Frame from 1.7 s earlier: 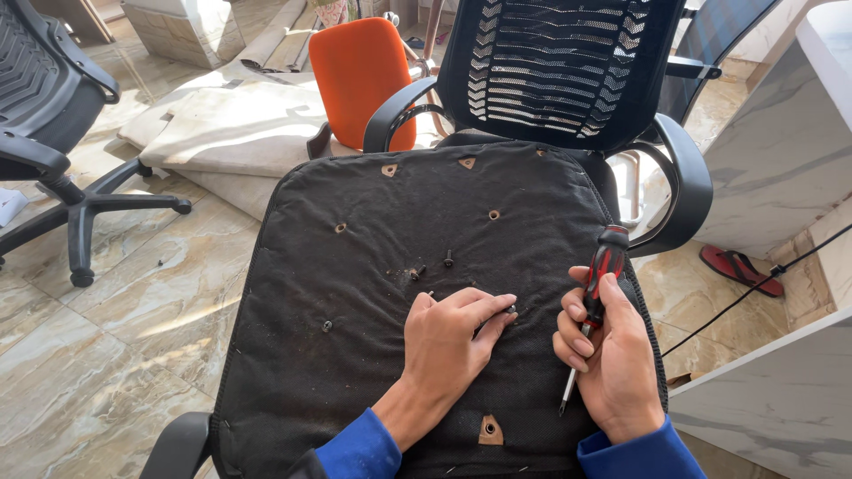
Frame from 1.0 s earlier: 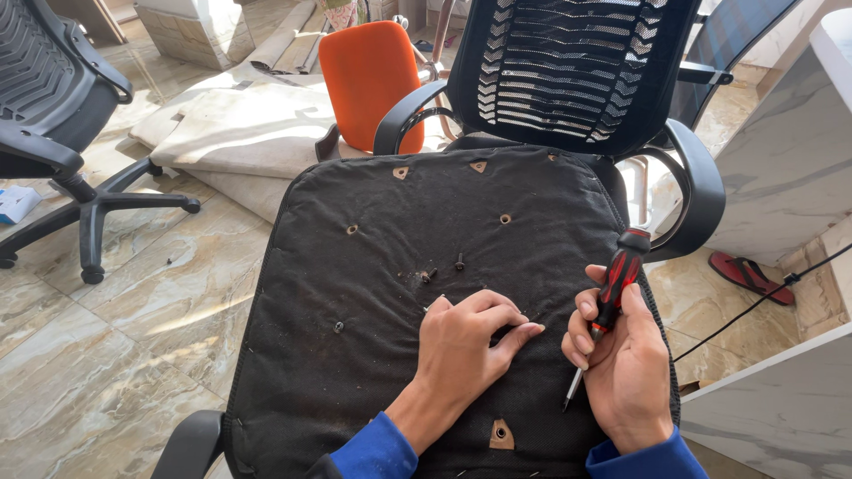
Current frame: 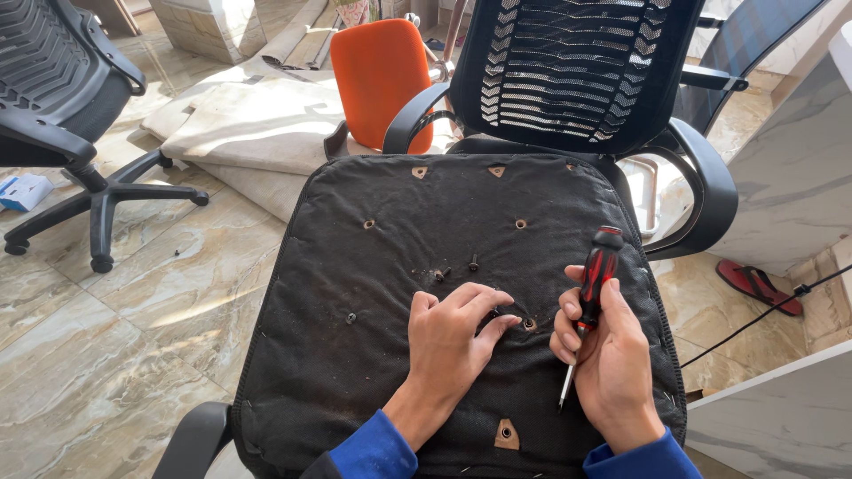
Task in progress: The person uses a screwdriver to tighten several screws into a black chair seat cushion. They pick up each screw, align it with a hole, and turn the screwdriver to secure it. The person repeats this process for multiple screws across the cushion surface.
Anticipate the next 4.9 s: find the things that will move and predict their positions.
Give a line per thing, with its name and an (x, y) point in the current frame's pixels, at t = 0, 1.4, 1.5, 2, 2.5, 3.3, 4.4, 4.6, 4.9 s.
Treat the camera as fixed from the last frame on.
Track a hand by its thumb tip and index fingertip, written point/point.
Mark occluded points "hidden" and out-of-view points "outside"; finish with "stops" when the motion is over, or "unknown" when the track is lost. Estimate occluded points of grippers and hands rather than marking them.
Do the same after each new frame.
red and black screwdriver: (591, 299) (365, 234) (368, 236) (345, 256) (335, 247) (350, 241) (349, 241) (351, 243) (360, 245)
left hand: (518, 318)/(507, 303) (342, 323)/(338, 299) (342, 325)/(341, 305) (342, 328)/(344, 315) (351, 325)/(341, 310) (352, 324)/(339, 311) (358, 324)/(349, 301) (361, 313)/(359, 301) (363, 317)/(364, 300)
right hand: (616, 281)/(572, 273) (359, 233)/(351, 212) (362, 236)/(353, 212) (340, 264)/(323, 239) (352, 247)/(327, 248) (362, 248)/(335, 253) (371, 242)/(336, 262) (365, 243)/(336, 245) (347, 253)/(387, 188)

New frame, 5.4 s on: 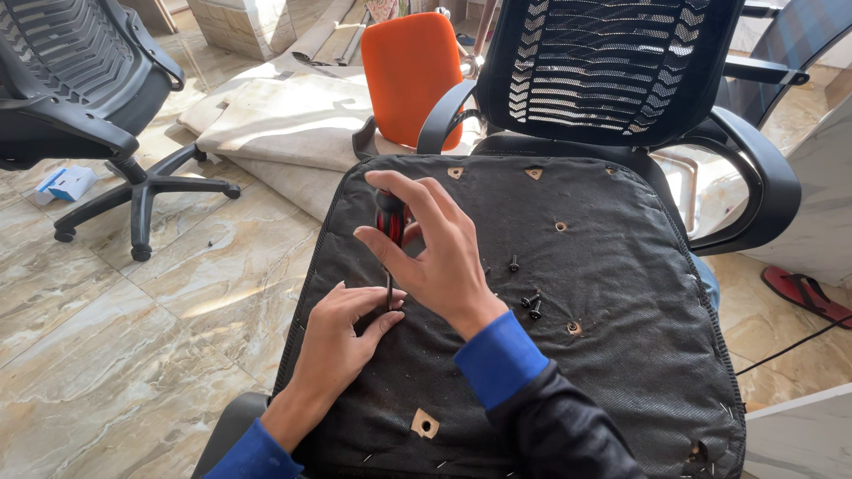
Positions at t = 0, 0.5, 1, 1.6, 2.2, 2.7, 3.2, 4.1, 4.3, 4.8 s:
red and black screwdriver: (390, 239) (401, 246) (371, 254) (391, 281) (400, 261) (398, 266) (408, 258) (387, 269) (395, 270) (392, 261)
left hand: (399, 319)/(399, 296) (381, 331)/(378, 277) (371, 315)/(356, 269) (372, 314)/(361, 276) (373, 314)/(361, 276) (365, 305)/(305, 251) (364, 300)/(301, 248) (362, 296)/(302, 248) (358, 297)/(301, 249) (350, 302)/(287, 257)
right hand: (360, 238)/(381, 172) (388, 250)/(407, 185) (364, 269)/(358, 206) (370, 289)/(389, 242) (392, 271)/(403, 232) (389, 275)/(399, 219) (400, 265)/(417, 213) (387, 276)/(387, 228) (367, 283)/(391, 229) (359, 278)/(392, 221)

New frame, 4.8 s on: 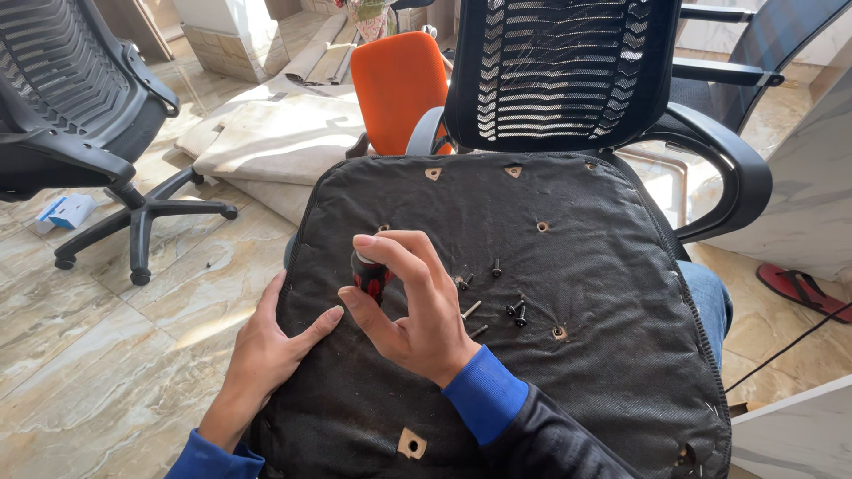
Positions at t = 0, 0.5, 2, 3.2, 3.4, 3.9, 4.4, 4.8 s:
red and black screwdriver: (370, 278) (386, 278) (395, 279) (281, 354) (266, 368) (218, 408) (236, 392) (246, 385)
black chair seat cushion: (489, 311) (491, 312) (491, 315) (428, 353) (411, 358) (366, 370) stops
small dark screw: hidden (373, 330) (376, 335) (311, 383) (292, 396) (257, 416) stops
left hand: (339, 317)/(278, 276) (338, 319)/(283, 274) (337, 329)/(286, 272) (254, 402)/(210, 340) (223, 423)/(182, 363) (161, 466)/(129, 410) stops
right hand: (340, 295)/(366, 240) (362, 283)/(393, 234) (375, 285)/(408, 235) (267, 359)/(282, 293) (251, 370)/(274, 300) (212, 403)/(239, 334) (232, 386)/(264, 318) (240, 380)/(276, 315)

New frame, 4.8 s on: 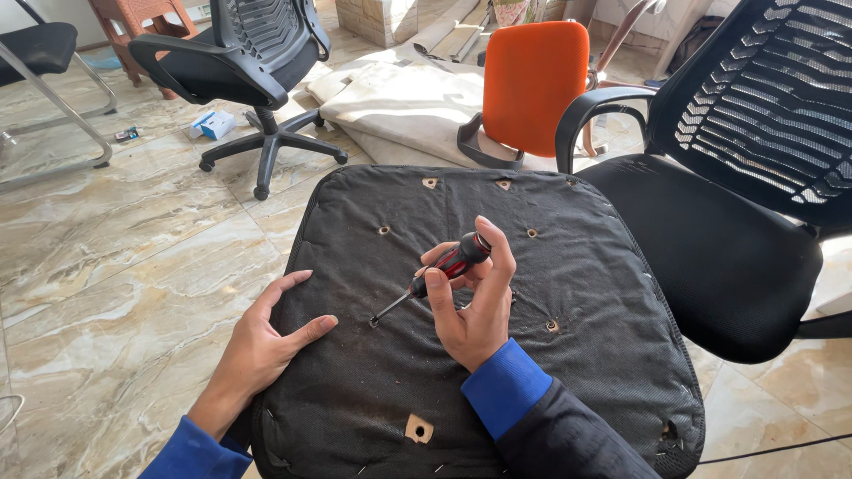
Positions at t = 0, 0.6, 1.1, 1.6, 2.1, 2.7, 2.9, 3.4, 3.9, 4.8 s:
red and black screwdriver: (439, 273) (442, 268) (419, 259) (411, 243) (541, 176) (626, 258) (629, 258) (616, 222) (534, 208) (475, 216)
black chair seat cushion: (479, 313) (479, 313) (479, 313) (479, 313) (479, 313) (457, 307) (459, 305) (444, 292) (339, 273) (280, 314)
small dark screw: (374, 321) (376, 330) (371, 343) (371, 340) (362, 343) stops
left hand: (335, 324)/(311, 277) (337, 325)/(310, 273) (332, 326)/(303, 276) (325, 322)/(294, 282) (329, 321)/(293, 278) (318, 312)/(277, 288) (306, 294)/(296, 287) (266, 292)/(255, 281) (132, 293)/(129, 266) (54, 371)/(60, 349)
right hand: (433, 268)/(479, 223) (432, 269)/(484, 219) (403, 273)/(443, 215) (397, 260)/(436, 201) (519, 177)/(529, 161) (600, 258)/(608, 277) (605, 261)/(610, 275) (592, 229)/(591, 238) (514, 214)/(515, 219) (453, 221)/(459, 232)

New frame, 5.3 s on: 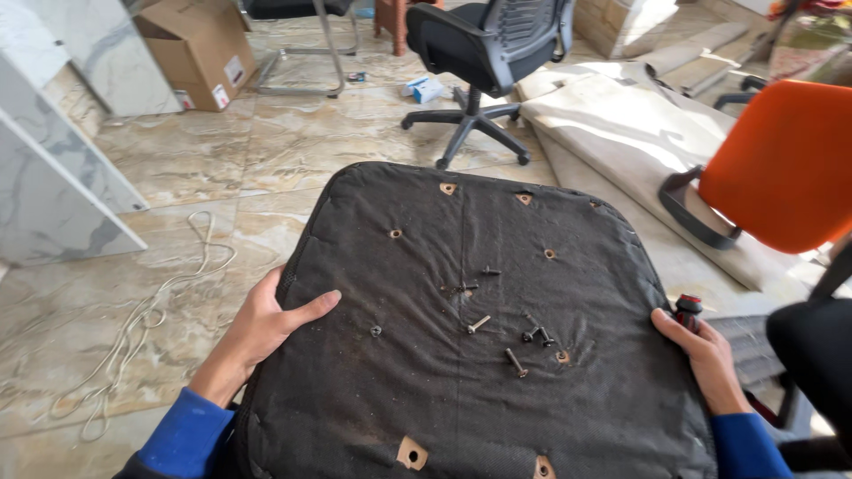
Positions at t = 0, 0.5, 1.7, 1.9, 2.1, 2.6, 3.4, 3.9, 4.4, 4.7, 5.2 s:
red and black screwdriver: (687, 317) (727, 343) (468, 269) (450, 265) (432, 268) (435, 272) (432, 270) (423, 260) (427, 257) (430, 258) (438, 258)
black chair seat cushion: (477, 326) (508, 332) (534, 363) stops
small dark screw: (377, 330) (377, 330) (377, 330) (377, 330) (377, 330) (430, 336) (424, 334) (421, 331) stops
left hand: (333, 297)/(314, 270) (373, 295)/(348, 251) (404, 347)/(417, 327) (403, 346)/(416, 329) (405, 350)/(418, 333) (406, 348)/(418, 330) (404, 345)/(416, 328) (404, 345)/(411, 327) stops
right hand: (662, 314)/(658, 326) (700, 340)/(696, 349) (487, 246)/(464, 209) (472, 246)/(438, 212) (440, 252)/(413, 233) (442, 255)/(431, 243) (445, 253)/(426, 243) (434, 258)/(417, 247) (448, 260)/(420, 254) (450, 260)/(419, 262) (464, 261)/(425, 263)

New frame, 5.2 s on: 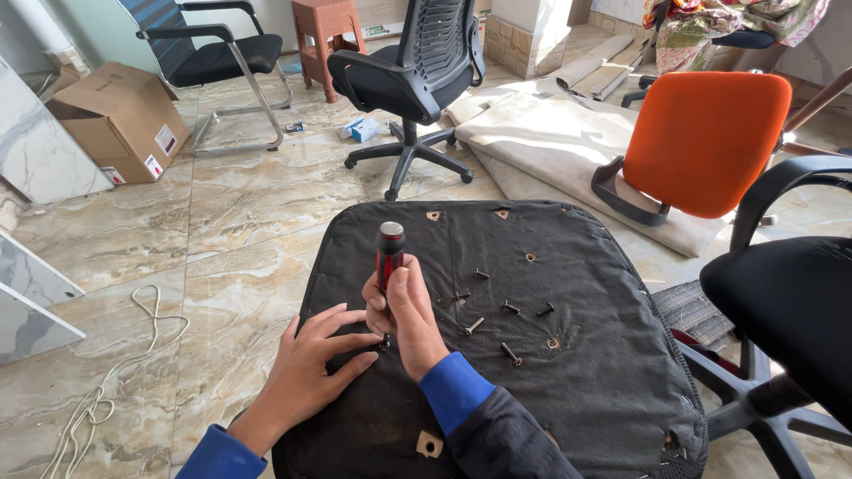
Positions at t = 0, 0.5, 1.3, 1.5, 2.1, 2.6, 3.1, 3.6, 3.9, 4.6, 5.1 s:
red and black screwdriver: (389, 270) (377, 275) (403, 276) (417, 273) (397, 275) (395, 275) (391, 274) (396, 274) (397, 282) (448, 273) (447, 273)
left hand: (373, 363)/(379, 342) (388, 345)/(375, 339) (391, 343)/(384, 333) (390, 344)/(382, 329) (390, 345)/(379, 334) (391, 348)/(380, 337) (390, 348)/(377, 339) (391, 349)/(377, 341) (393, 351)/(379, 340) (385, 344)/(377, 335) (383, 343)/(377, 335)
right hand: (413, 268)/(378, 278) (394, 275)/(367, 287) (388, 283)/(417, 230) (433, 261)/(411, 241) (422, 260)/(386, 272) (405, 274)/(380, 279) (403, 280)/(381, 278) (408, 274)/(385, 291) (429, 264)/(379, 285) (474, 236)/(438, 249) (470, 241)/(439, 253)

